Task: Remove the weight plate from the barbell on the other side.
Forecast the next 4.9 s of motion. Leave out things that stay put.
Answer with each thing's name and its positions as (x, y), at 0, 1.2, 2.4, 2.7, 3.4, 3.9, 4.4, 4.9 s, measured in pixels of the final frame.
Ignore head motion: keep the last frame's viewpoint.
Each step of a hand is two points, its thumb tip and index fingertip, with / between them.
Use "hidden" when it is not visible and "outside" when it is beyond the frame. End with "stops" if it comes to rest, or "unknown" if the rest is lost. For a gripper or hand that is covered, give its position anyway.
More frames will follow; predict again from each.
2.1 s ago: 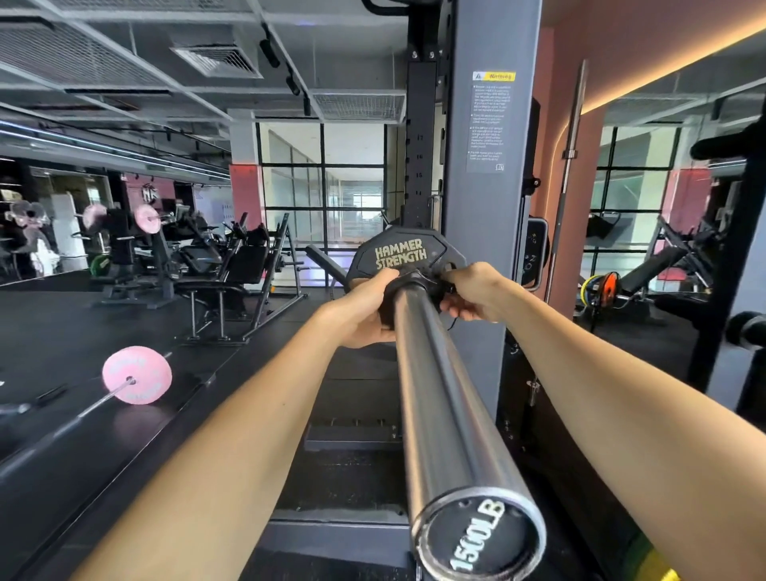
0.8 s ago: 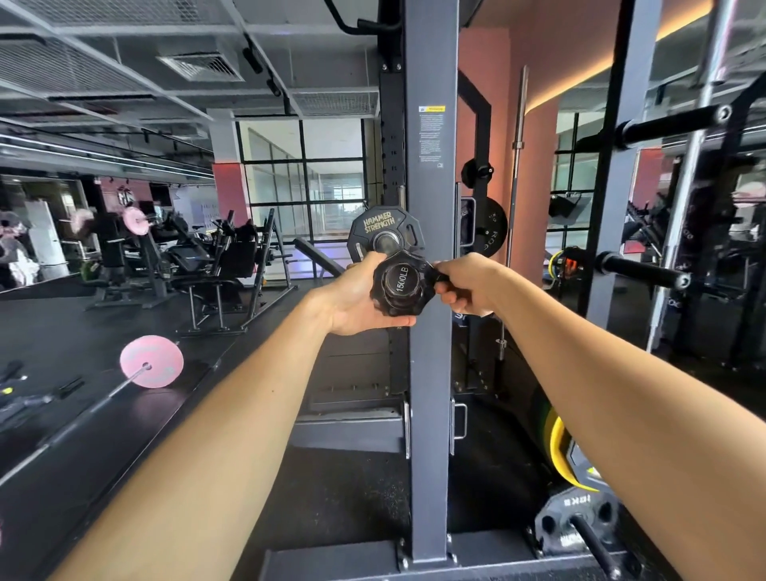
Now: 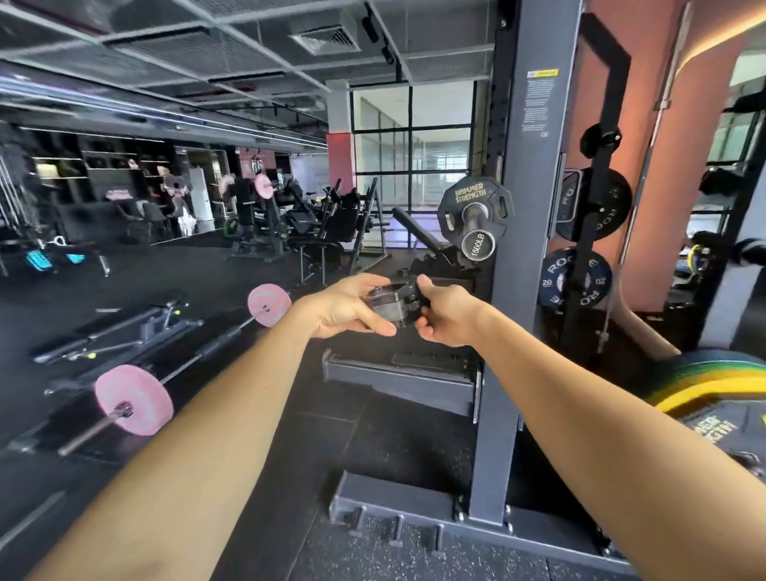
black barbell collar: (397, 303) (353, 318) (370, 359) stops
left hand: (388, 335)/(393, 285) (349, 327)/(346, 307) (369, 361)/(362, 340) (366, 349)/(359, 333) (386, 311)/(375, 289) (465, 275)/(450, 251) (450, 224)/(439, 210) (450, 220)/(441, 214)
right hand: (414, 280)/(413, 298) (362, 310)/(365, 313) (379, 345)/(386, 350) (372, 337)/(380, 334) (397, 313)/(408, 293) (496, 278)/(507, 256) (506, 221)/(519, 208) (501, 206)/(510, 198)

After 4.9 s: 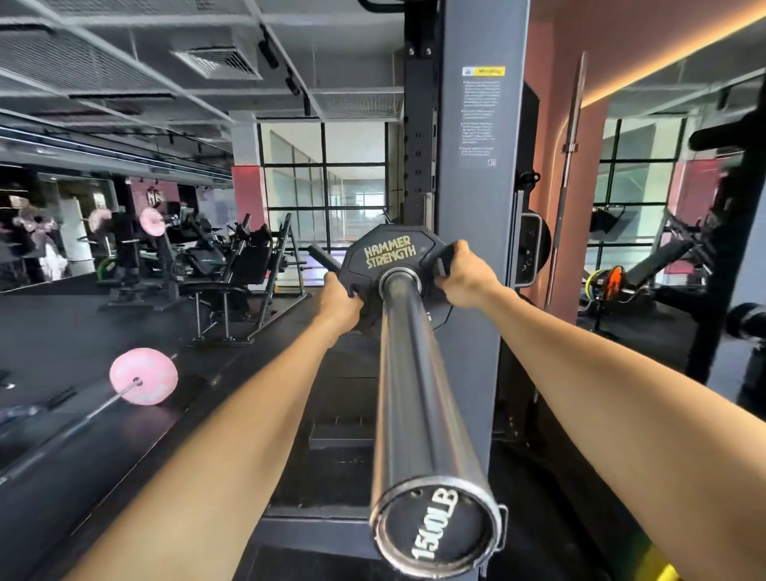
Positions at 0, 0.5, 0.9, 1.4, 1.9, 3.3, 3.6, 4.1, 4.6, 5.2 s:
black 2.5 kg Hammer Strength plate: (397, 279) (399, 297) (397, 337) (413, 386) (483, 375) outside outside outside outside (725, 124)
left hand: (359, 296)/(344, 285) (346, 320)/(323, 301) (312, 386)/(315, 361) (235, 495)/(251, 477) (332, 482)/(326, 424) outside outside outside outside outside
right hand: (441, 273)/(453, 259) (466, 293)/(472, 277) (502, 330)/(504, 307) (582, 412)/(574, 378) outside outside outside outside outside outside

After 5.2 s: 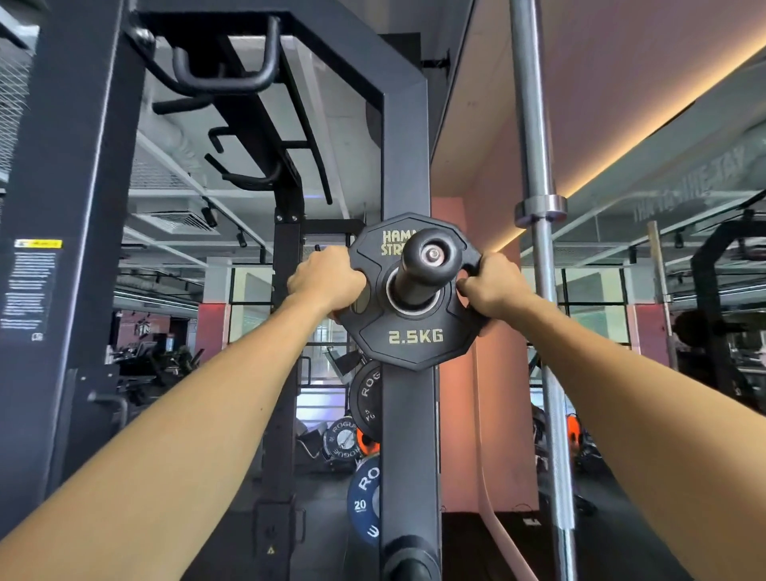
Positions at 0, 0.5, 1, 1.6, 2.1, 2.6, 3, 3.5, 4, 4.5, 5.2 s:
left hand: (352, 277)/(349, 278) (356, 282)/(343, 278) (340, 486)/(314, 458) outside unknown
right hand: (463, 276)/(469, 283) (458, 283)/(475, 292) (426, 473)/(455, 460) outside/(89, 531) unknown

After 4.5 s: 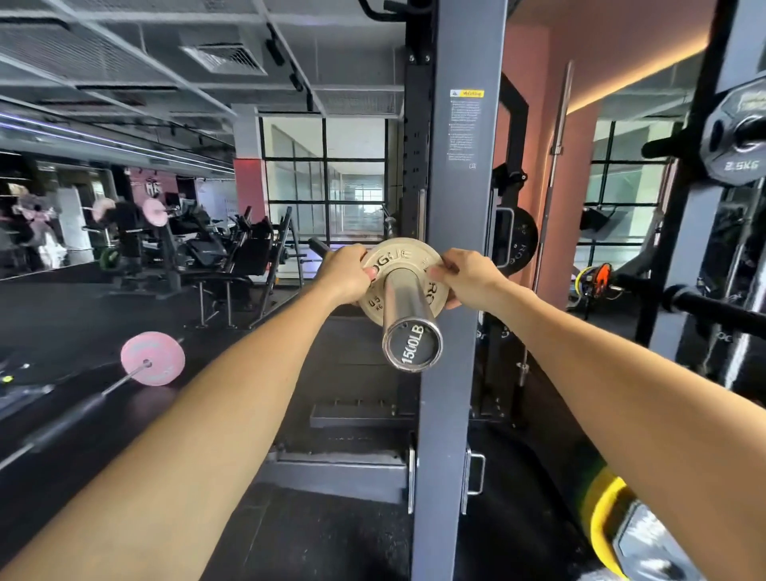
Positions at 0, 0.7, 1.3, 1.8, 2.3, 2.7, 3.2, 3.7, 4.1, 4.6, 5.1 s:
small cream Rogue plate: (403, 281) (416, 346) (570, 277) outside outside outside outside outside outside (763, 134) outside
left hand: (372, 268)/(368, 267) (363, 314)/(364, 311) (510, 235)/(501, 240) (750, 229)/(741, 235) outside outside outside outside outside (731, 127)/(724, 109) (749, 164)/(731, 146)
right hand: (432, 269)/(437, 276) (470, 325)/(477, 329) (664, 253)/(651, 264) outside outside outside outside outside outside outside outside

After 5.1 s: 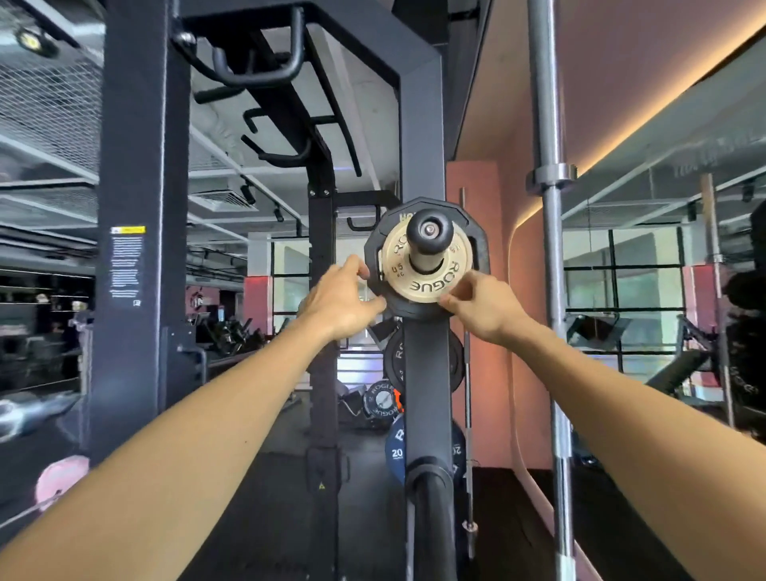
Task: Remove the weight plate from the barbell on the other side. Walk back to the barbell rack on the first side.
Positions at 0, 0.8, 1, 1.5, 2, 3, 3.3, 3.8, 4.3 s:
left hand: (387, 300)/(368, 277) outside unknown
right hand: (441, 294)/(456, 299) outside outside unknown

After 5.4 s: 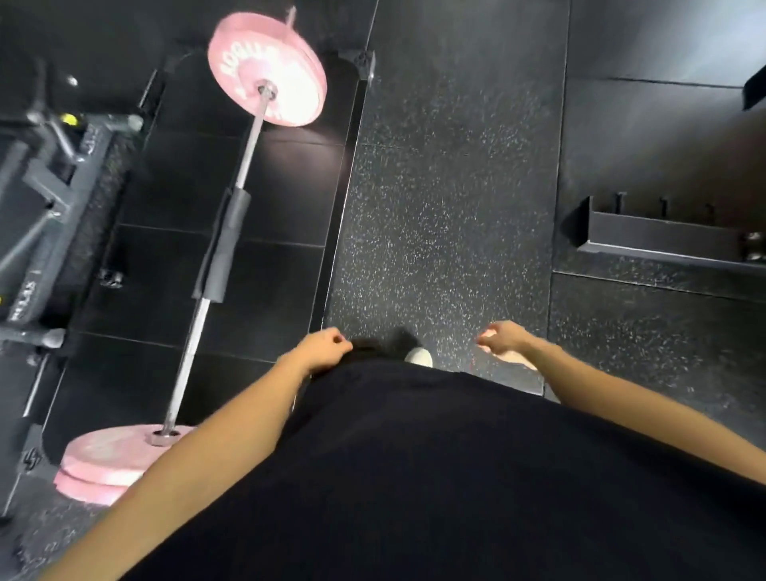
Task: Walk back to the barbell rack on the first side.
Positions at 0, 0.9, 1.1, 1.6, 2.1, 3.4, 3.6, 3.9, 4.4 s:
left hand: (350, 345)/(345, 348) (453, 48)/(444, 62) (477, 17)/(467, 33) outside outside outside outside outside outside
right hand: (473, 340)/(482, 337) (537, 66)/(540, 79) (558, 24)/(555, 40) outside outside outside outside outside outside

